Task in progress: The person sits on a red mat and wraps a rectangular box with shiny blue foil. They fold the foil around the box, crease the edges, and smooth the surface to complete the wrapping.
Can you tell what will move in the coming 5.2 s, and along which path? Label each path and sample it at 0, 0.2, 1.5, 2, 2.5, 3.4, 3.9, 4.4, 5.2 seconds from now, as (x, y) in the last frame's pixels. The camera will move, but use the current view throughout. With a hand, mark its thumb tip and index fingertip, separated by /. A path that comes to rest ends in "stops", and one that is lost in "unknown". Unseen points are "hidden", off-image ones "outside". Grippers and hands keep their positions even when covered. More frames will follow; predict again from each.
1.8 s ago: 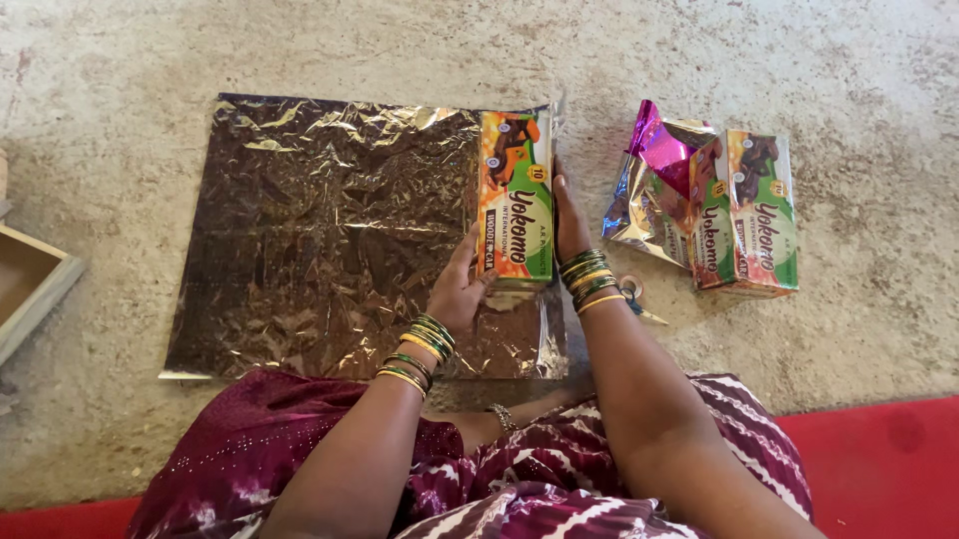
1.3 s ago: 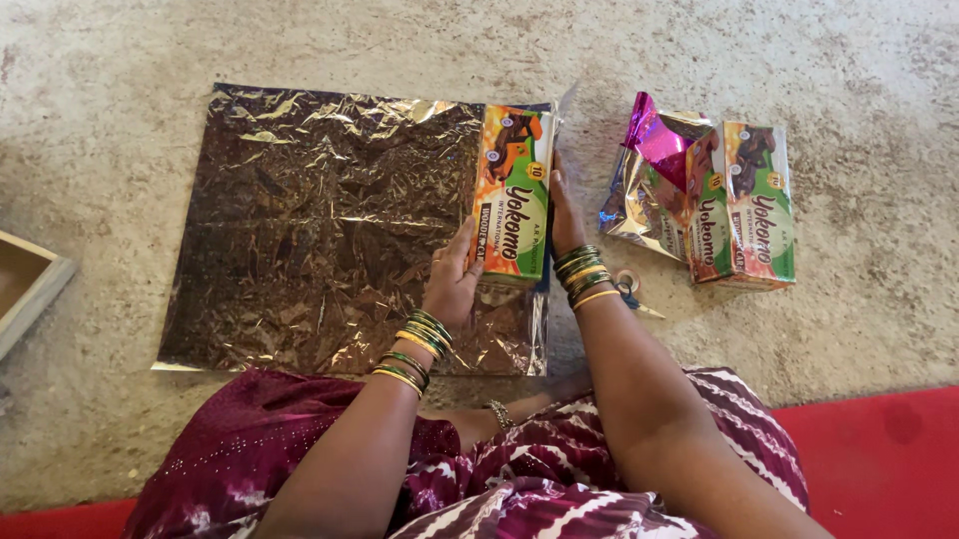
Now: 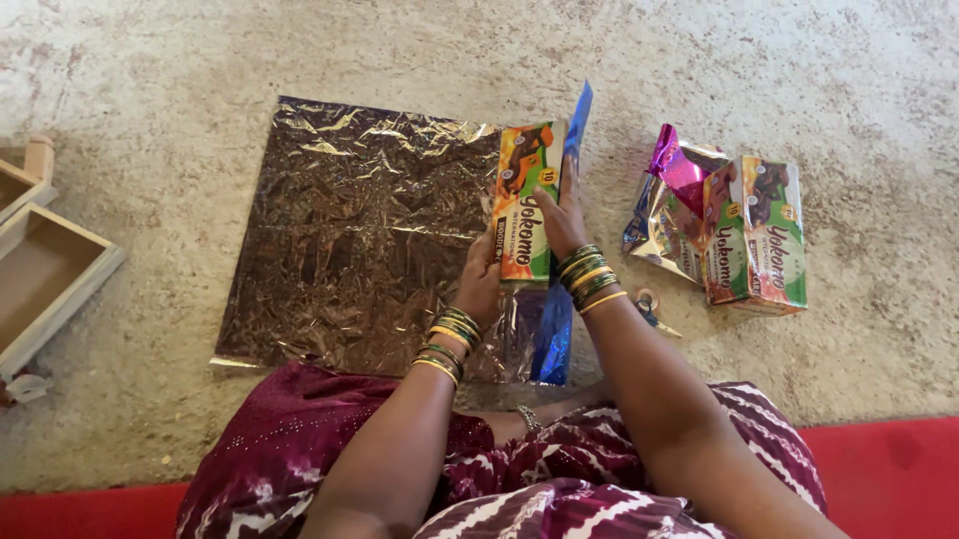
left hand: (496, 266)/(493, 223) (497, 257)/(495, 217) (454, 204)/(475, 216) (486, 236)/(484, 218) (490, 224)/(492, 225) (479, 225)/(470, 240) (477, 226)/(470, 241) (477, 226)/(472, 240) (476, 231)/(450, 201)
right hand: (532, 179)/(568, 140) (526, 181)/(564, 145) (464, 170)/(496, 140) (467, 165)/(497, 139) (465, 183)/(474, 158) (524, 342)/(553, 317) (534, 358)/(544, 352) (537, 296)/(549, 250) (496, 309)/(505, 254)

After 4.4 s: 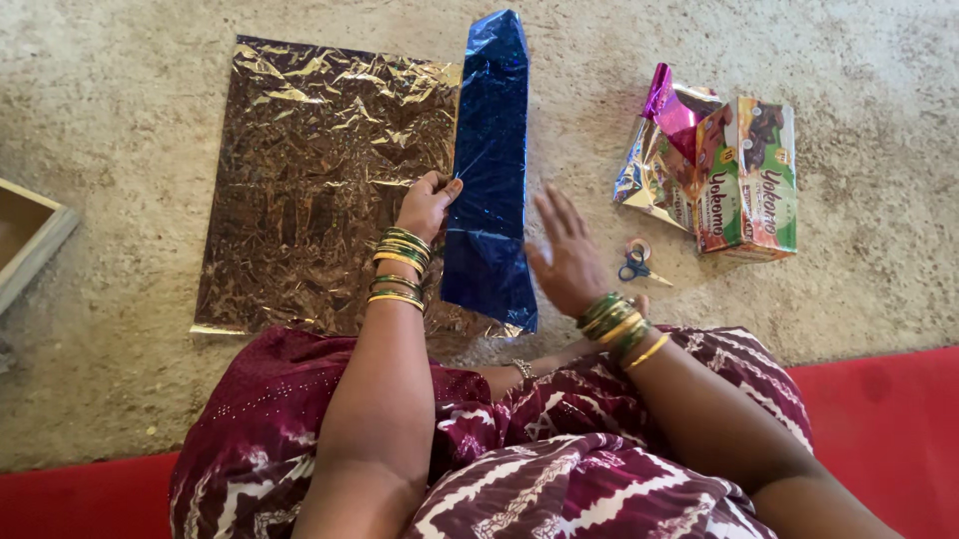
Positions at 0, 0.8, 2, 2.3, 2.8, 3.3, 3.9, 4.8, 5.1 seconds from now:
left hand: (464, 176)/(458, 191) (463, 181)/(435, 149) (456, 177)/(447, 181) (451, 175)/(444, 181) (447, 179)/(433, 168) (509, 192)/(440, 174) (506, 199)/(430, 168) (470, 192)/(404, 167) (469, 190)/(402, 166)
right hand: (528, 247)/(539, 199) (486, 262)/(494, 203) (487, 251)/(503, 192) (508, 226)/(530, 187) (498, 237)/(515, 193) (493, 241)/(513, 195) (489, 243)/(508, 197) (467, 267)/(489, 197) (464, 280)/(490, 201)

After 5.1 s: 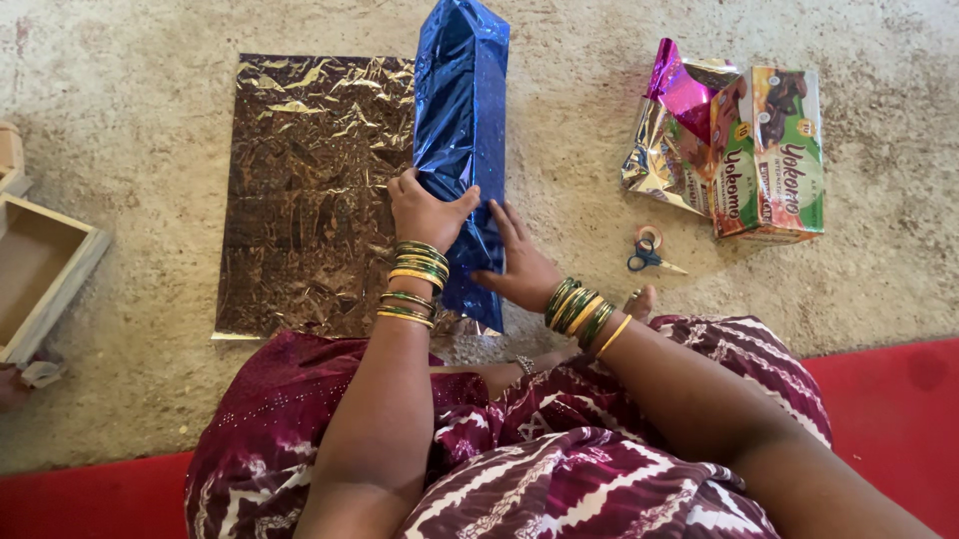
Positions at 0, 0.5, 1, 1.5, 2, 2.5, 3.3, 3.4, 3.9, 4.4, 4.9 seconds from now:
left hand: (475, 189)/(407, 169) (475, 191)/(407, 168) (466, 187)/(401, 166) (449, 191)/(396, 176) (409, 186)/(392, 180) (392, 179)/(397, 181) (387, 169)/(374, 197) (387, 173)/(381, 197) (385, 175)/(354, 155) (389, 181)/(381, 170) (396, 178)/(389, 164)
right hand: (474, 280)/(497, 198) (472, 279)/(507, 204) (470, 282)/(501, 207) (463, 277)/(490, 207) (463, 269)/(470, 209) (454, 267)/(460, 208) unknown

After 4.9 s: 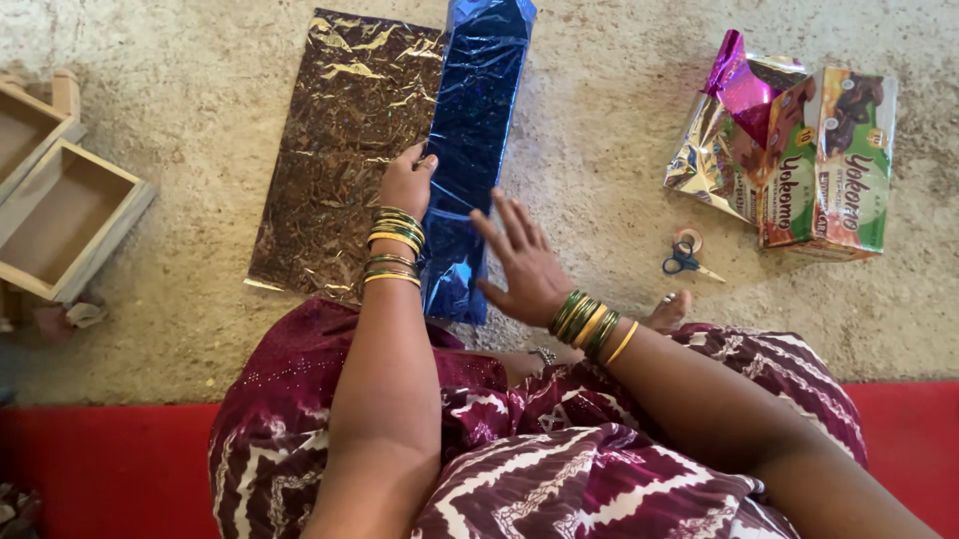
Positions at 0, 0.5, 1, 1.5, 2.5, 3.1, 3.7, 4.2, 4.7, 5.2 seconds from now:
shiny blue foil sheet with metallic back: (412, 147) (412, 148) (408, 147) (406, 148) (407, 139) (408, 151) (418, 155) (474, 166) stops
left hand: (435, 156)/(429, 141) (434, 152)/(430, 144) (433, 149)/(429, 138) (431, 144)/(428, 133) (438, 140)/(430, 130) (440, 139)/(433, 136) (436, 149)/(432, 141) (495, 156)/(486, 144) (524, 160)/(516, 136) (533, 172)/(524, 133)
right hand: (479, 284)/(475, 213) (479, 308)/(450, 289) (491, 302)/(450, 288) (461, 341)/(442, 326) (485, 298)/(441, 268) (510, 213)/(512, 181) (486, 222)/(498, 181) (545, 192)/(561, 172) (525, 206)/(546, 154) (496, 148)/(486, 123)

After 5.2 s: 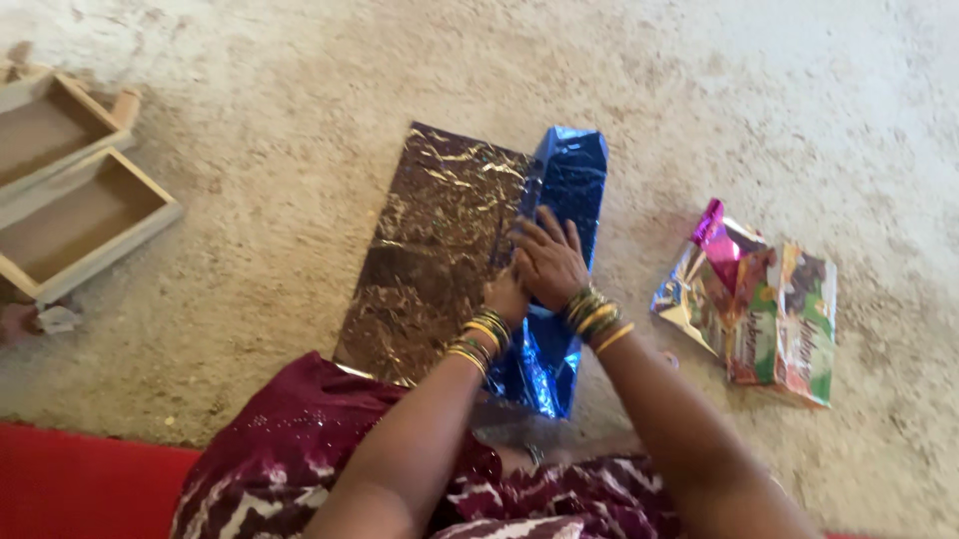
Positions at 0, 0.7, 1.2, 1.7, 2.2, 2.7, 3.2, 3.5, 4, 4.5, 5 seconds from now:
left hand: (535, 279)/(533, 244) (536, 272)/(519, 258) (529, 271)/(531, 248) (523, 278)/(524, 271) (514, 267)/(497, 244) (503, 274)/(472, 246) (507, 267)/(499, 250) (496, 260)/(496, 248) (475, 256)/(483, 265) (474, 258)/(445, 246) (473, 252)/(484, 267)
right hand: (515, 253)/(509, 231) (536, 157)/(553, 118) (553, 329)/(591, 296) (549, 306)/(591, 274) (538, 308)/(572, 276) (540, 302)/(574, 266) (563, 291)/(567, 264) (568, 294)/(565, 263) (552, 314)/(549, 265) (547, 311)/(547, 265) (540, 311)/(542, 263)

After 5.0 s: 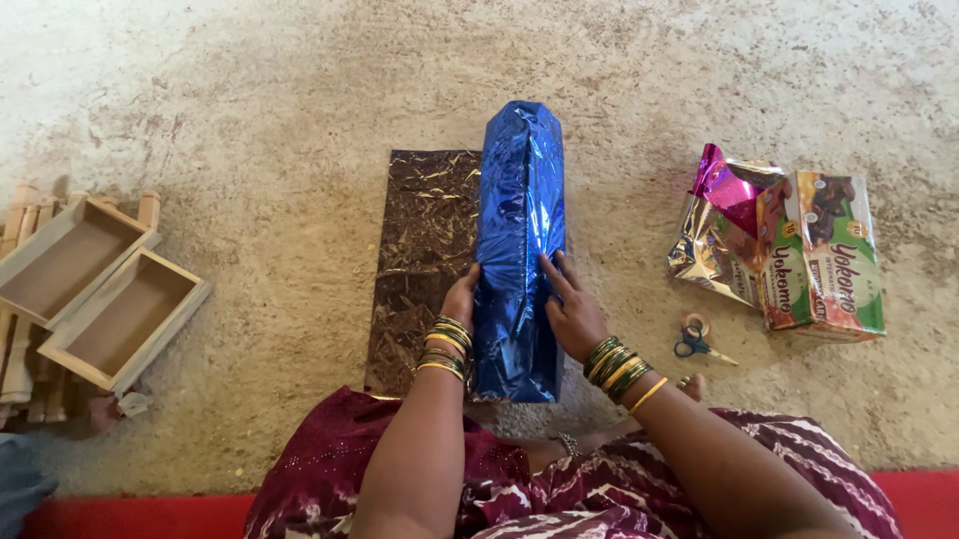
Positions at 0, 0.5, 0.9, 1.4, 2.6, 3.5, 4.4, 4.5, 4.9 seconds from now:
left hand: (479, 256)/(496, 267) (476, 256)/(463, 262) (472, 255)/(484, 265) (470, 259)/(464, 258) (517, 252)/(473, 252) (494, 256)/(483, 250) (464, 243)/(482, 252) (465, 240)/(469, 236) (467, 240)/(452, 197)
right hand: (553, 299)/(543, 252) (550, 301)/(540, 254) (548, 301)/(538, 255) (542, 300)/(533, 256) (545, 297)/(536, 255) (525, 299)/(518, 255) (502, 304)/(494, 261) (504, 304)/(503, 256) (532, 233)/(528, 209)

